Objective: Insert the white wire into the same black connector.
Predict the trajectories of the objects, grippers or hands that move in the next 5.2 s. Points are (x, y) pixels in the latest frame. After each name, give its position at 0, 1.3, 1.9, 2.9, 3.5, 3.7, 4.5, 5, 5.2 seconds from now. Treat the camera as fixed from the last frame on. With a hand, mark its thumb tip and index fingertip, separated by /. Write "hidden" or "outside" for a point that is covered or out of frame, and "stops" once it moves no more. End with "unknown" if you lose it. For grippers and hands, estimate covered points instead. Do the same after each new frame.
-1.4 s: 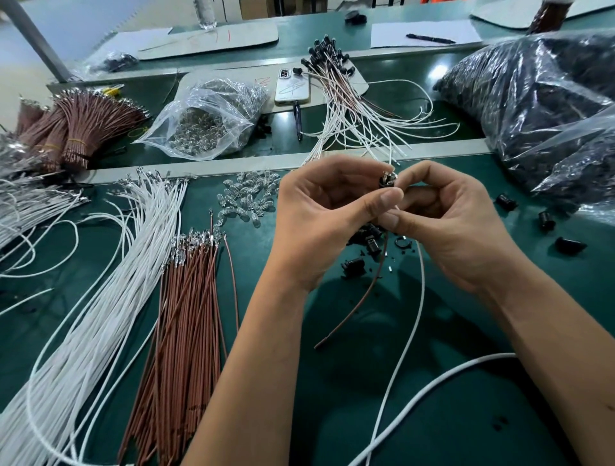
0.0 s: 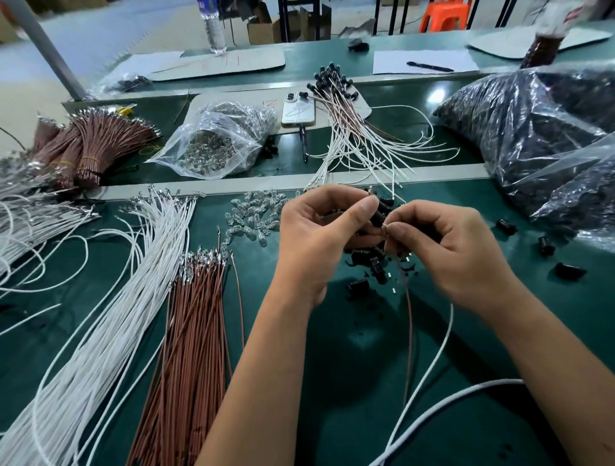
small black connector: (377, 218) (367, 210) (295, 193) (368, 221) (371, 223) (372, 224) (388, 210) stops
thin white wire: (442, 346) (449, 344) (498, 280) (550, 422) (550, 415) (552, 414) (555, 425) (542, 411) (542, 411)
brown wire: (410, 322) (410, 316) (353, 244) (408, 318) (411, 322) (412, 322) (406, 313) (404, 303) (404, 303)
left hand: (372, 206)/(373, 206) (357, 201)/(362, 198) (287, 187)/(289, 186) (362, 211)/(366, 205) (365, 213)/(369, 206) (365, 214)/(369, 205) (386, 221)/(380, 206) (393, 227)/(387, 209) (392, 223)/(388, 206)
right hand: (386, 227)/(382, 232) (383, 228)/(384, 243) (429, 216)/(419, 218) (379, 242)/(383, 244) (384, 242)/(382, 243) (385, 243)/(382, 245) (384, 230)/(384, 232) (393, 224)/(389, 223) (392, 225)/(388, 224)

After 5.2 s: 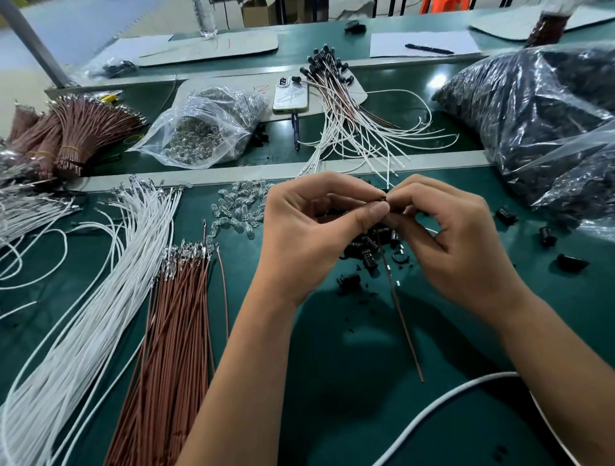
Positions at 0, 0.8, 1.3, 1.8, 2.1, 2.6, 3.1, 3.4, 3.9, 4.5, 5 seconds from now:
small black connector: (384, 202) (390, 205) (386, 208) (383, 215) (381, 211) (384, 209) (382, 208) (387, 205) (389, 201) (391, 202) (388, 210)
thin white wire: (541, 413) (428, 231) (430, 236) (429, 234) (433, 230) (436, 228) (437, 221) (521, 381) (506, 369) (434, 214) (429, 216)
brown wire: (396, 300) (403, 295) (429, 292) (430, 291) (432, 294) (435, 288) (434, 285) (434, 279) (432, 278) (430, 280) (432, 286)
left hand: (384, 213)/(379, 195) (390, 217)/(384, 195) (391, 224)/(384, 199) (382, 210)/(378, 202) (377, 205)/(375, 196) (376, 203)/(374, 193) (376, 199)/(371, 191) (381, 204)/(375, 194) (384, 206)/(378, 196) (386, 204)/(383, 198) (378, 204)/(378, 201)
right hand: (385, 216)/(381, 215) (378, 221)/(378, 217) (378, 224)/(380, 222) (377, 228)/(376, 223) (380, 222)/(377, 216) (382, 220)/(385, 211) (386, 216)/(386, 209) (389, 214)/(397, 197) (391, 215)/(397, 196) (398, 212)/(394, 196) (384, 224)/(393, 196)

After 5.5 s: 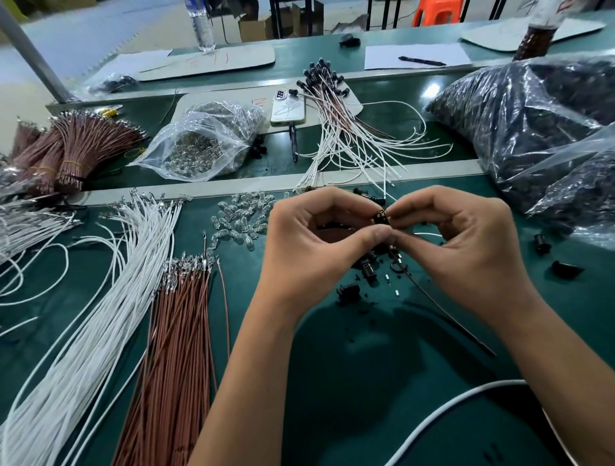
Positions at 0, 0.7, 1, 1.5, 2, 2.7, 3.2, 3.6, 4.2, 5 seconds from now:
small black connector: (381, 218) (381, 221) (383, 222) (383, 222) (387, 226) (385, 223) (382, 222) (383, 223) (387, 222) (392, 225)
thin white wire: (429, 234) (426, 230) (427, 230) (428, 230) (429, 234) (547, 426) (526, 405) (541, 420) (542, 418) (427, 238)
brown wire: (434, 303) (433, 298) (435, 297) (435, 296) (429, 293) (423, 281) (418, 273) (416, 271) (423, 281) (433, 296)
left hand: (385, 234)/(374, 216) (389, 233)/(376, 217) (393, 232)/(379, 214) (394, 235)/(384, 209) (398, 239)/(387, 219) (400, 240)/(387, 219) (394, 240)/(383, 219) (395, 241)/(384, 220) (400, 241)/(388, 221) (406, 248)/(397, 222)
right hand: (380, 235)/(391, 218) (384, 230)/(391, 215) (385, 232)/(392, 217) (388, 233)/(386, 217) (385, 237)/(387, 236) (388, 231)/(386, 221) (387, 227)/(384, 220) (388, 227)/(383, 218) (385, 232)/(383, 225) (388, 235)/(382, 232)

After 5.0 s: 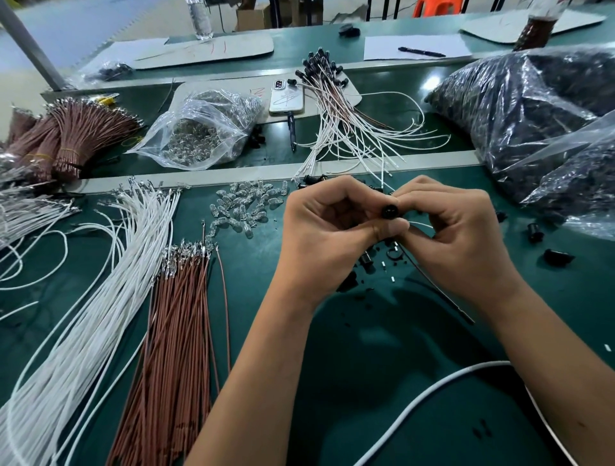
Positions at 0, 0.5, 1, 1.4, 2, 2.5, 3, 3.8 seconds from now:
small black connector: (389, 211) (386, 206) (369, 193) (381, 196) (389, 201) (388, 208) (386, 201) (382, 204)
thin white wire: (423, 225) (531, 391) (517, 294) (408, 187) (406, 189) (408, 195) (513, 388) (518, 404)
left hand: (402, 233)/(394, 206) (399, 228)/(386, 209) (384, 206)/(367, 192) (395, 212)/(378, 196) (400, 212)/(384, 197) (399, 220)/(386, 202) (393, 220)/(385, 195) (394, 223)/(381, 199)
right hand: (384, 221)/(379, 218) (380, 221)/(382, 217) (378, 211)/(378, 202) (384, 208)/(379, 206) (388, 212)/(386, 219) (387, 217)/(383, 219) (386, 207)/(388, 204) (384, 206)/(393, 227)

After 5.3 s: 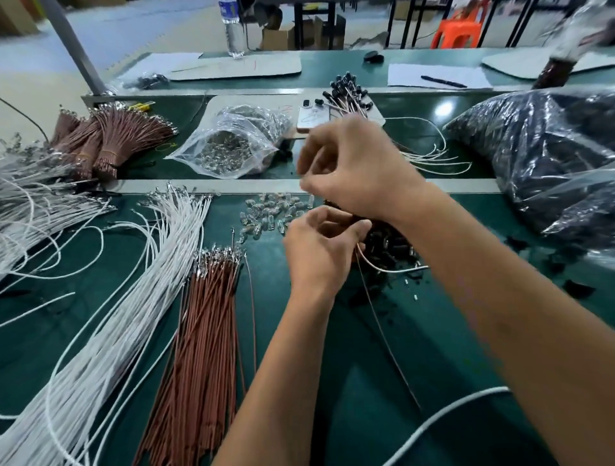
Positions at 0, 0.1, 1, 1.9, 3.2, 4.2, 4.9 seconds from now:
small black connector: (355, 222) (367, 221) (409, 234) (398, 240) (406, 242) (411, 237) (417, 231)
thin white wire: (418, 268) (462, 273) (435, 261) (415, 257) (407, 258) (416, 258) (417, 261)
small clear bulb: hidden hidden (421, 222) (409, 240) (412, 238) (422, 230) (425, 224)
left hand: (367, 224)/(357, 224) (378, 226)/(368, 223) (409, 247)/(412, 225) (398, 250)/(399, 235) (401, 250)/(401, 235) (411, 249)/(404, 238) (418, 241)/(411, 232)
right hand: (307, 183)/(300, 180) (361, 192)/(357, 188) (431, 223)/(431, 219) (413, 242)/(414, 242) (416, 232)/(417, 244) (424, 226)/(426, 238) (433, 218)/(429, 232)

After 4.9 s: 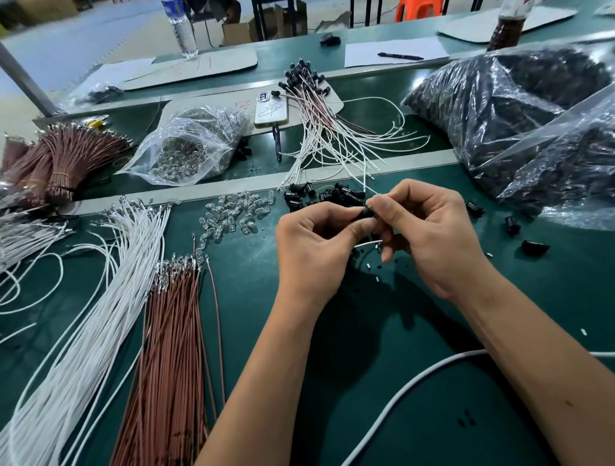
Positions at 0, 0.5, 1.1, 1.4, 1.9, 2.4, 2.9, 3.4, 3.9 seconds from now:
small black connector: (367, 213) (361, 207) (359, 209) (342, 165) (375, 65) (350, 133) (330, 186) (336, 188) (353, 203)
thin white wire: (371, 243) (395, 242) (483, 274) (481, 283) (433, 221) (408, 216) (478, 255) (468, 259) (421, 286)
brown wire: hidden hidden hidden (346, 226) (366, 249) (386, 273) (408, 299) (391, 302) (374, 315)
small clear bulb: (370, 206) (365, 200) (362, 201) (345, 155) (376, 52) (348, 124) (326, 177) (335, 178) (355, 193)
left hand: (369, 223)/(362, 215) (367, 217)/(357, 210) (366, 218)/(358, 212) (356, 176)/(344, 176) (373, 133)/(379, 158) (292, 122)/(287, 124) (345, 200)/(328, 176) (348, 201)/(324, 169) (360, 222)/(341, 197)
right hand: (376, 199)/(375, 213) (381, 191)/(364, 202) (368, 193)/(368, 213) (350, 206)/(341, 203) (361, 107)/(354, 125) (325, 147)/(336, 165) (340, 218)/(353, 234) (355, 193)/(367, 227) (362, 184)/(352, 193)

